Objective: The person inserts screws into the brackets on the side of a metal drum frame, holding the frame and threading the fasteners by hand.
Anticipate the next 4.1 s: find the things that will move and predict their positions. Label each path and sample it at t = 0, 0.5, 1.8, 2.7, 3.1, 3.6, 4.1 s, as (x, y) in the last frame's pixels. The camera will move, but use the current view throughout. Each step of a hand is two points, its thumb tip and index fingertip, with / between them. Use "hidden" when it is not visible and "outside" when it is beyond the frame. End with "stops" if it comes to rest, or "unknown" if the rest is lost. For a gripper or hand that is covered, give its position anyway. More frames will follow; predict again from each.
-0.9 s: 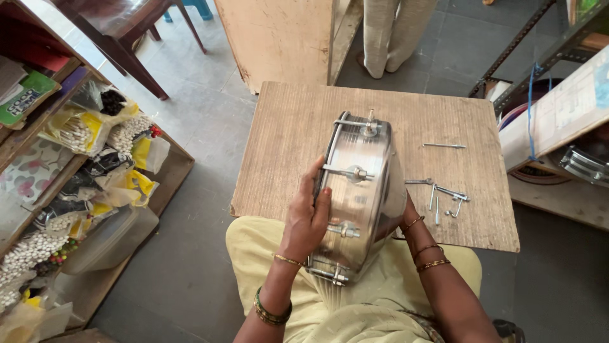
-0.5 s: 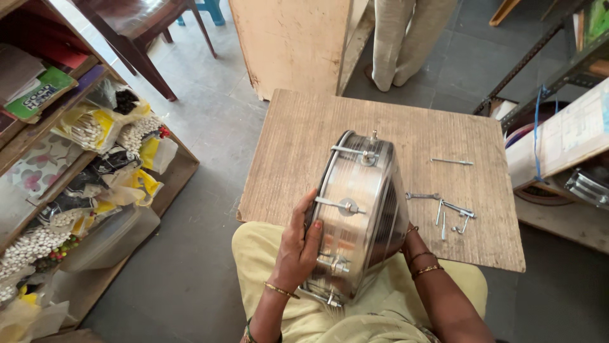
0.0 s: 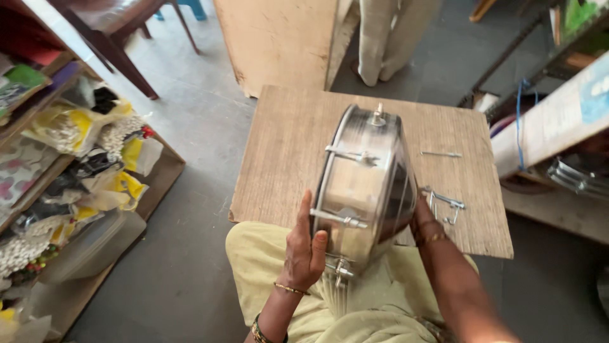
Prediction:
metal drum frame: (363, 191) (378, 191) (398, 192) (391, 192) (393, 192) (396, 191) (387, 190)
metal hooked tension rod: (350, 155) (363, 192) (387, 167) (385, 163) (384, 165) (384, 163) (379, 162)
left hand: (320, 228)/(303, 194) (332, 239)/(326, 212) (373, 165)/(364, 152) (373, 165)/(361, 160) (377, 165)/(363, 156) (374, 166)/(365, 155) (369, 162)/(360, 153)
right hand: (404, 149)/(382, 151) (416, 139)/(399, 140) (400, 177)/(407, 169) (400, 168)/(406, 165) (398, 174)/(405, 163) (400, 170)/(406, 164) (394, 167)/(398, 163)

